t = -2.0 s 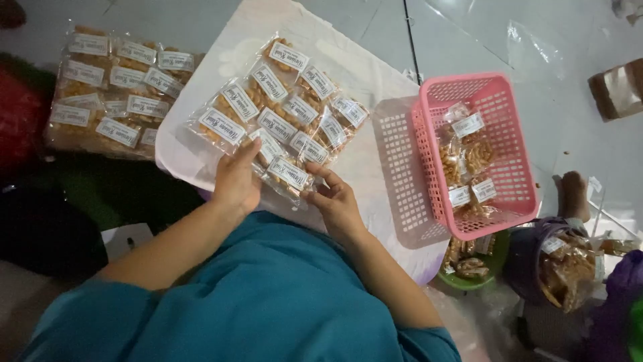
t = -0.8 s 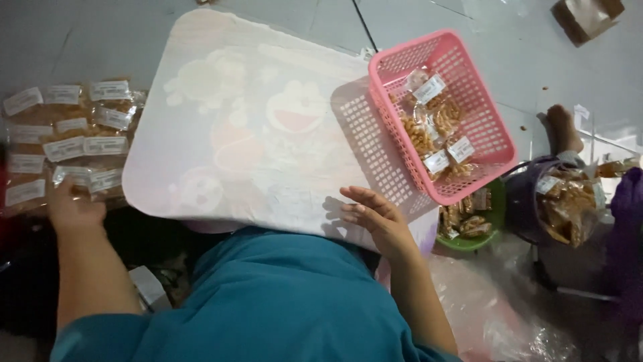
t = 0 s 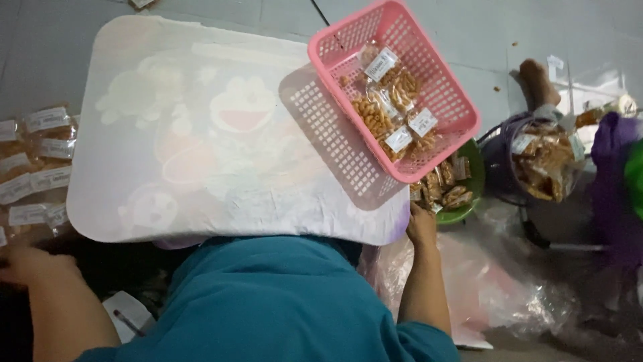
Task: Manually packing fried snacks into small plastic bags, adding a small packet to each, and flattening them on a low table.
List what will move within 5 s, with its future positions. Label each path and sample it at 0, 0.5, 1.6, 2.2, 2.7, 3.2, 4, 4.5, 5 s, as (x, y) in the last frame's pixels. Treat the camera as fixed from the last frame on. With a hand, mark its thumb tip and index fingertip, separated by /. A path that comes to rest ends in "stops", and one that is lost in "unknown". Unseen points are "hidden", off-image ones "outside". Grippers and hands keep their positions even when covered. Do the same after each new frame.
bunch of small snack packets: (430, 187) (436, 188) (443, 188) (386, 90) (362, 100) stops
large clear plastic bag: hidden hidden hidden hidden hidden (419, 274) (408, 277) (346, 256) (222, 94)
left hand: outside outside (129, 153)/(117, 142) (132, 153)/(119, 141) (130, 157)/(115, 144) (131, 159)/(117, 146) (203, 175)/(198, 147) (288, 239)/(284, 232) (139, 89)/(137, 91)
right hand: (404, 208)/(404, 203) (405, 168)/(422, 158) (472, 163)/(485, 150) (402, 116)/(416, 66) (370, 258)/(387, 245) (379, 252)/(389, 257) (412, 251)/(416, 253) (351, 209)/(352, 185) (376, 143)/(304, 110)

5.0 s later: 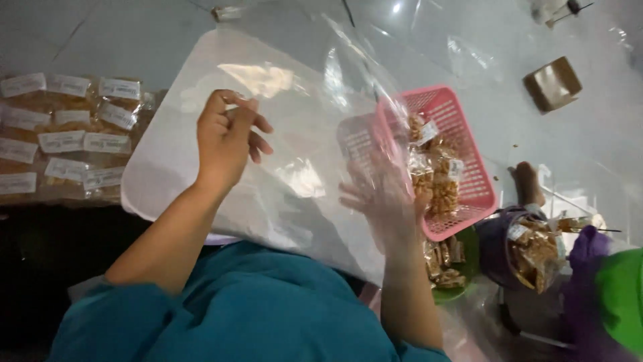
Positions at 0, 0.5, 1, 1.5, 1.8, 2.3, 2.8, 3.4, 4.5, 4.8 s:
large clear plastic bag: (316, 126) (290, 139) (291, 151) (256, 171) (258, 139) (258, 128) (261, 125) (301, 158) (258, 128) (261, 129)
left hand: (249, 104)/(245, 105) (214, 114)/(209, 111) (208, 113)/(224, 101) (219, 142)/(178, 88) (185, 128)/(154, 96) (319, 194)/(315, 161) (299, 193)/(305, 162) (168, 82)/(167, 87) (333, 197)/(328, 158) (322, 197)/(322, 165)
right hand: (438, 198)/(372, 154) (353, 181)/(350, 162) (310, 209)/(284, 211) (269, 250)/(261, 250) (330, 213)/(322, 209) (318, 208)/(312, 204) (314, 203)/(311, 200) (446, 188)/(433, 186) (353, 177)/(350, 173) (352, 182)/(366, 166)

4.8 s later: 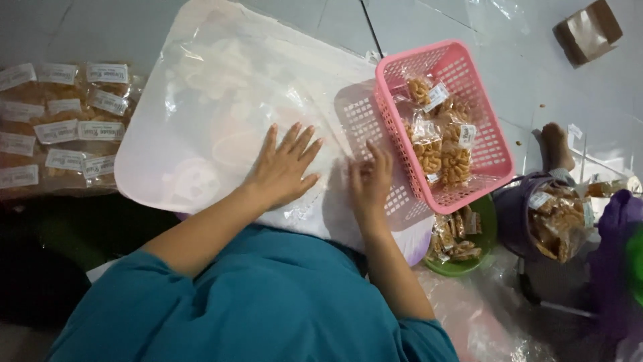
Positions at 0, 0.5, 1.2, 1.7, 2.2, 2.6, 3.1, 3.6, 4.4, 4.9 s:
large clear plastic bag: (251, 109) (235, 118) (219, 118) (209, 108) (219, 106) (236, 119) stops
small labeled snack packet: (456, 165) (456, 165) (456, 165) (456, 165) (456, 165) (456, 165) (460, 167) (443, 151) (336, 143) (334, 145)
left hand: (319, 179)/(319, 145) (222, 102)/(192, 65) (216, 122)/(190, 85) (214, 122)/(190, 84) (217, 126)/(192, 86) (214, 122)/(187, 84) (211, 122)/(178, 82) (269, 140)/(257, 90) (334, 158)/(328, 154) (334, 163)/(327, 154)
right hand: (351, 162)/(365, 144) (285, 112)/(290, 78) (223, 51)/(232, 26) (216, 32)/(213, 2) (230, 116)/(228, 70) (325, 192)/(322, 163) (463, 171)/(487, 154) (450, 138)/(467, 139) (361, 126)/(346, 125) (356, 126)/(341, 126)

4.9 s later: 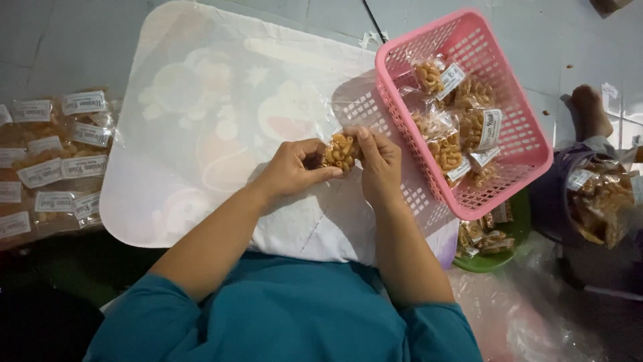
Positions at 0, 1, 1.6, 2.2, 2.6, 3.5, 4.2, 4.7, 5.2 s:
small labeled snack packet: (341, 151) (319, 153) (322, 157) (318, 154) (318, 152) (320, 153) (322, 155) (324, 165) (324, 170)
left hand: (342, 174)/(333, 164) (320, 135)/(320, 133) (318, 134)/(318, 138) (310, 128)/(312, 136) (316, 132)/(316, 136) (312, 128)/(313, 133) (318, 133)/(319, 139) (317, 135)/(319, 150) (322, 140)/(323, 139)
right hand: (362, 130)/(346, 131) (319, 155)/(323, 144) (320, 160)/(327, 148) (314, 167)/(317, 153) (315, 168)/(319, 159) (315, 179)/(318, 157) (312, 177)/(315, 168) (342, 140)/(331, 141) (332, 150)/(329, 141)

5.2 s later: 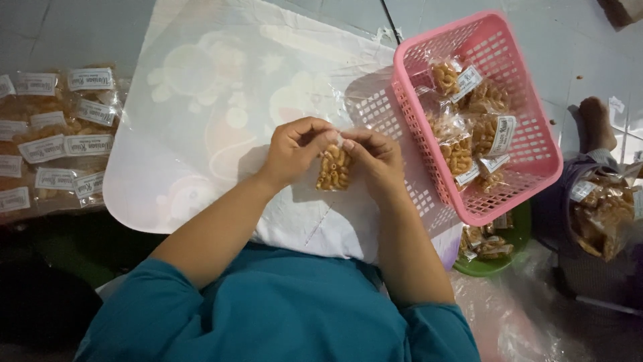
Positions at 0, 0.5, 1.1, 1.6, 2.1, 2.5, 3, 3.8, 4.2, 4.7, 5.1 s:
small labeled snack packet: (335, 165) (341, 166) (342, 162) (341, 165) (334, 170) (333, 164) (354, 142) (390, 171) (387, 177) (386, 178) (353, 165)
left hand: (338, 135)/(339, 133) (338, 140)/(339, 136) (334, 131)/(338, 139) (340, 151)/(344, 144) (328, 141)/(335, 131) (324, 136)/(331, 129) (340, 143)/(340, 146) (341, 161)/(342, 132) (344, 168)/(346, 138) (339, 154)/(350, 137) (345, 158)/(359, 140)
right hand: (346, 145)/(343, 136) (356, 139)/(356, 134) (359, 136)/(356, 133) (352, 140)/(347, 125) (341, 155)/(328, 144) (330, 203)/(327, 148) (357, 141)/(367, 117) (405, 179)/(406, 173) (400, 185)/(398, 178) (399, 183)/(399, 175) (360, 168)/(362, 155)

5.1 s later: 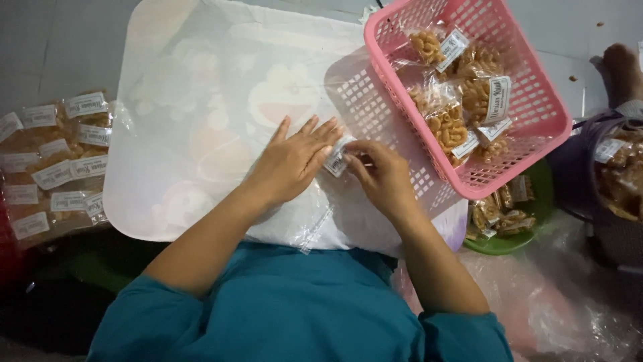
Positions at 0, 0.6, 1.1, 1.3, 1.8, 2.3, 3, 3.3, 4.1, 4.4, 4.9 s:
large clear plastic bag: (229, 129) (224, 125) (216, 126) (230, 120) (222, 125) (213, 127) (213, 134) (212, 133) (250, 140) stops
small labeled snack packet: (339, 156) (292, 115) (260, 87) (264, 82) (259, 78) (243, 76) (198, 47) (193, 35) (199, 34) stops
left hand: (327, 150)/(342, 130) (329, 151)/(341, 132) (333, 169)/(342, 127) (284, 252)/(314, 199) (282, 218)/(296, 201) (286, 202)/(295, 193) (285, 219)/(296, 207) (277, 220)/(292, 209) (249, 107)/(234, 60) (250, 109)/(238, 71) (251, 107)/(239, 74)
right hand: (346, 159)/(347, 145) (326, 184)/(321, 164) (286, 149)/(276, 126) (277, 145)/(269, 120) (279, 136)/(272, 97) (265, 133)/(250, 96) (214, 106)/(214, 65) (209, 102)/(209, 55) (237, 114)/(223, 83) (282, 151)/(274, 111) (468, 142)/(464, 135)

